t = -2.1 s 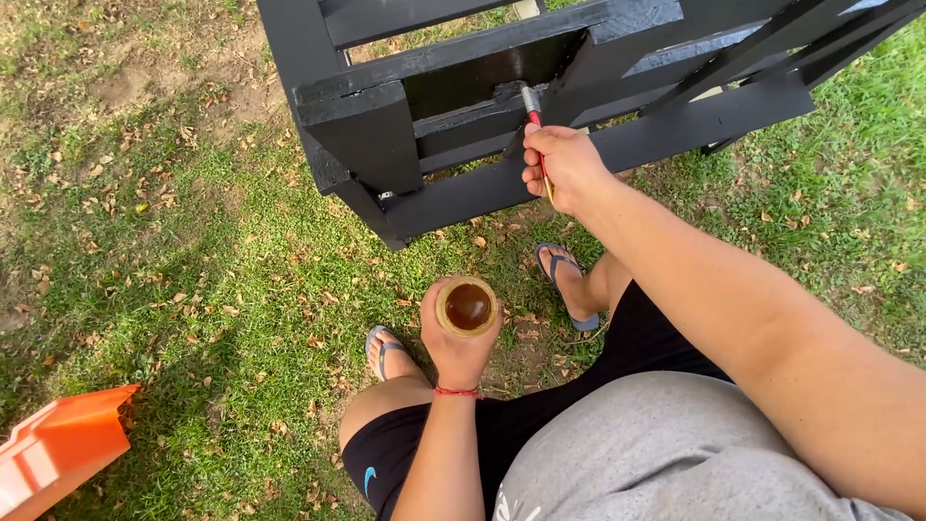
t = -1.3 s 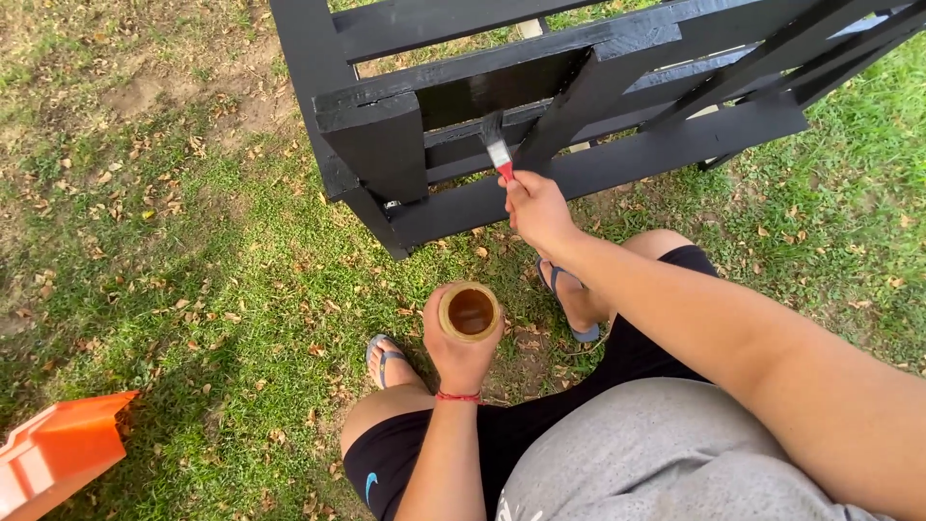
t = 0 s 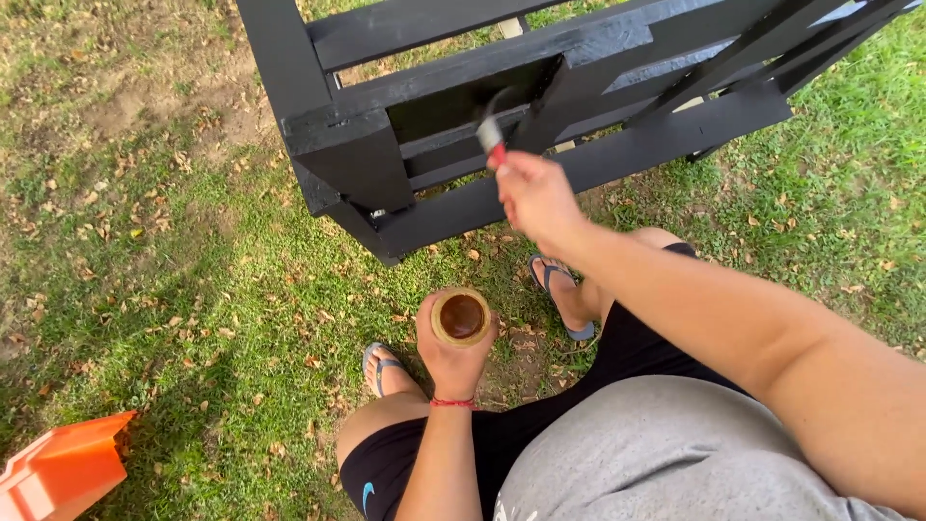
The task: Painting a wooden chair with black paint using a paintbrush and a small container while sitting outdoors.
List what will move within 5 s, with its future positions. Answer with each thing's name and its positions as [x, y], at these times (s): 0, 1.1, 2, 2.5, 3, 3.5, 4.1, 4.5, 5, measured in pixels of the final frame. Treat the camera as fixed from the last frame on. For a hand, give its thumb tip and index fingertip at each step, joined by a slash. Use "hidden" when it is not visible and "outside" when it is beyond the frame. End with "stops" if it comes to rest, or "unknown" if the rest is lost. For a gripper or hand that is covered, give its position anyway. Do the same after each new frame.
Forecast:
red-handled paintbrush: [499, 158] [482, 170] [465, 174] [540, 175] [453, 175] [456, 188] [457, 177] [455, 172] [540, 155]
right hand: [506, 170]/[492, 168] [483, 181]/[475, 189] [467, 189]/[459, 193] [534, 186]/[527, 186] [448, 182]/[439, 179] [459, 199]/[448, 208] [461, 186]/[451, 190] [457, 181]/[453, 190] [542, 161]/[525, 169]

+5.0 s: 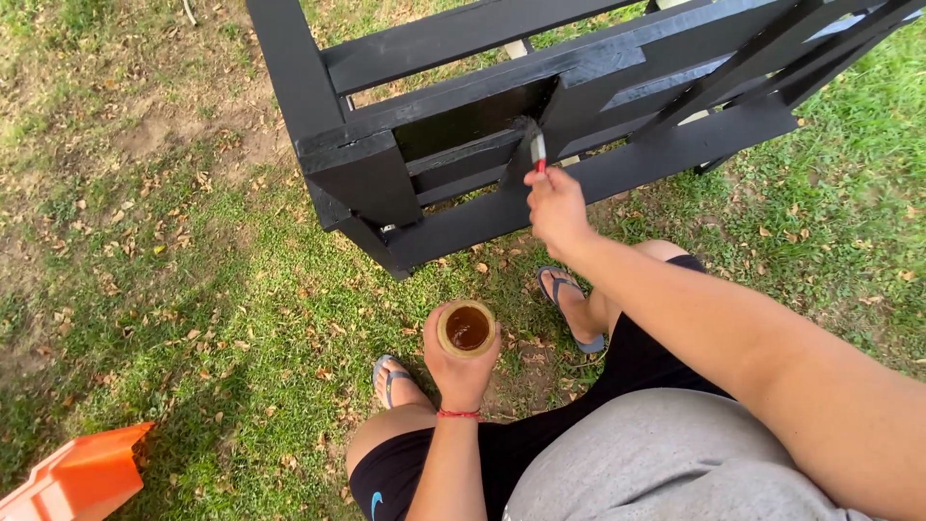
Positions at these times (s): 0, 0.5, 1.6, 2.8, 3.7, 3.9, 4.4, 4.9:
red-handled paintbrush: [541, 169] [529, 141] [462, 198] [534, 167] [505, 175] [463, 175] [457, 190] [469, 135]
right hand: [543, 175]/[527, 183] [521, 148]/[508, 146] [464, 209]/[453, 210] [525, 174]/[515, 168] [513, 168]/[492, 183] [464, 162]/[446, 180] [456, 188]/[449, 208] [474, 139]/[511, 159]

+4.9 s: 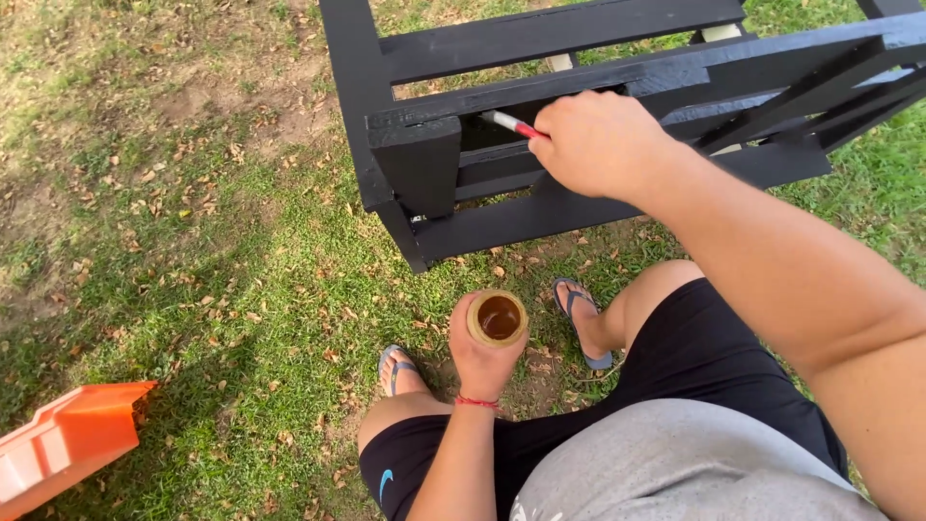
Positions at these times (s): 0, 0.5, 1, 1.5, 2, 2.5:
red-handled paintbrush: [530, 132] [520, 131] [552, 124] [558, 109] [523, 98] [548, 69]
right hand: [534, 136]/[566, 160] [530, 136]/[543, 167] [555, 125]/[586, 162] [566, 112]/[605, 139] [530, 93]/[581, 111] [555, 72]/[620, 73]

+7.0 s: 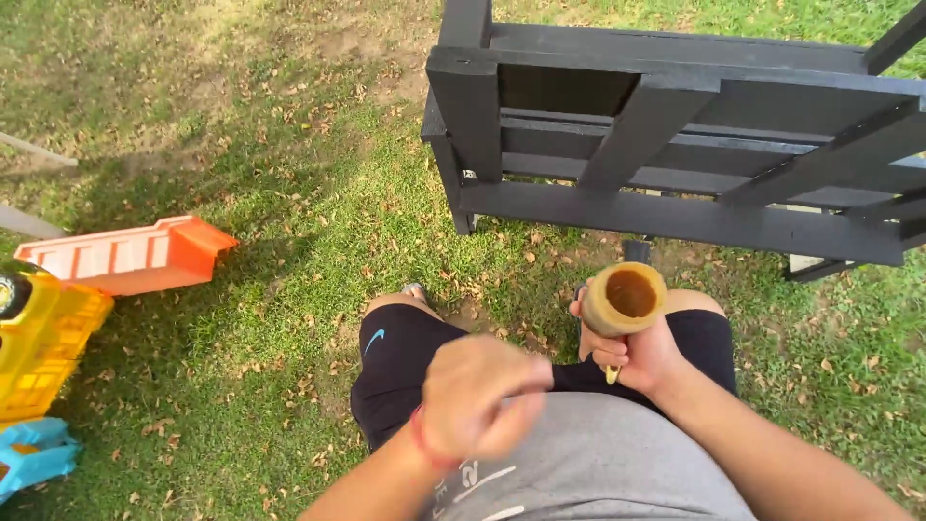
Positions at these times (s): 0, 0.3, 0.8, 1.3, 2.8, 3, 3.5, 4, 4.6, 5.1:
red-handled paintbrush: [624, 330] [575, 322] [559, 284] [666, 300] [485, 181] [486, 180] [485, 188] [489, 206] [478, 197] [512, 180]
small jar of brown liquid: [625, 298] [569, 278] [509, 284] [499, 260] [475, 237] [475, 237] [474, 235] [472, 236] [470, 235] [470, 228]
left hand: [533, 398]/[556, 370] [584, 348]/[531, 250] [541, 304]/[509, 253] [521, 279]/[495, 236] [491, 243]/[464, 206] [493, 244]/[465, 205] [489, 242]/[463, 204] [490, 245]/[461, 205] [486, 244]/[458, 204] [487, 235]/[457, 199]
right hand: [607, 291]/[588, 291] [579, 260]/[547, 278] [557, 281]/[549, 305] [665, 294]/[633, 282] [465, 188]/[476, 199] [464, 187]/[476, 198] [459, 195]/[460, 199] [482, 211]/[468, 210] [470, 213]/[457, 205] [513, 179]/[503, 177]

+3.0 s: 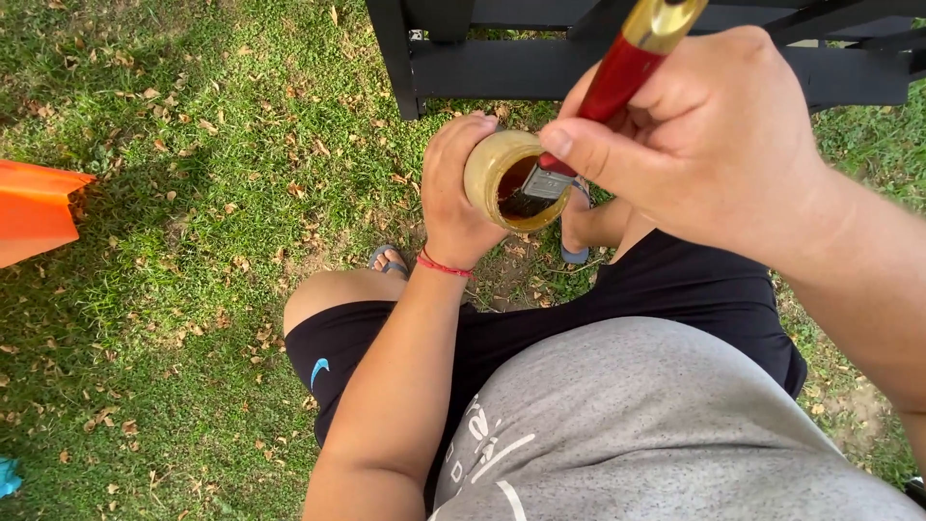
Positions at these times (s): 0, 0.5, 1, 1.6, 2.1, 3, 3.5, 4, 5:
red-handled paintbrush: [593, 110] [637, 147] [632, 179] [598, 156] [624, 96] [656, 126] [595, 84] [487, 16] [466, 0]
small jar of brown liquid: [515, 179] [515, 179] [514, 181] [513, 182] [509, 168] [490, 138] [454, 144] [412, 154] [403, 153]
left hand: [543, 187]/[495, 129] [539, 185]/[492, 128] [543, 191]/[492, 132] [539, 192]/[489, 133] [535, 176]/[484, 121] [521, 165]/[469, 107] [487, 163]/[435, 114] [446, 165]/[394, 118] [445, 167]/[382, 122]
right hand: [549, 126]/[568, 145] [573, 163]/[571, 169] [613, 188]/[584, 188] [584, 190]/[550, 173] [626, 94]/[601, 88] [676, 175]/[674, 135] [624, 111]/[608, 104] [488, 2]/[465, 13] [467, 9]/[446, 29]

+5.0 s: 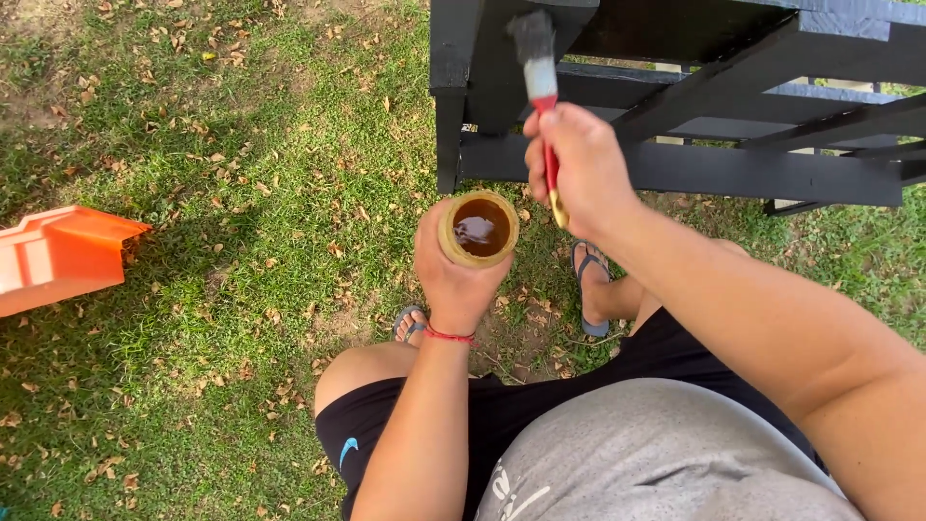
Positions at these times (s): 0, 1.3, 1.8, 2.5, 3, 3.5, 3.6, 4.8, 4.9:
red-handled paintbrush: [546, 116] [521, 122] [546, 136] [530, 69] [536, 67] [534, 74] [543, 54] [603, 116] [574, 152]
left hand: [512, 242]/[464, 203] [499, 246]/[451, 205] [498, 248]/[455, 204] [503, 245]/[458, 206] [504, 249]/[458, 208] [499, 248]/[456, 209] stops
right hand: [545, 122]/[527, 135] [521, 110]/[507, 123] [538, 124]/[535, 142] [518, 45]/[512, 73] [526, 43]/[520, 71] [531, 89]/[550, 117] [538, 66]/[563, 97] [604, 124]/[583, 136] [581, 143]/[562, 154]

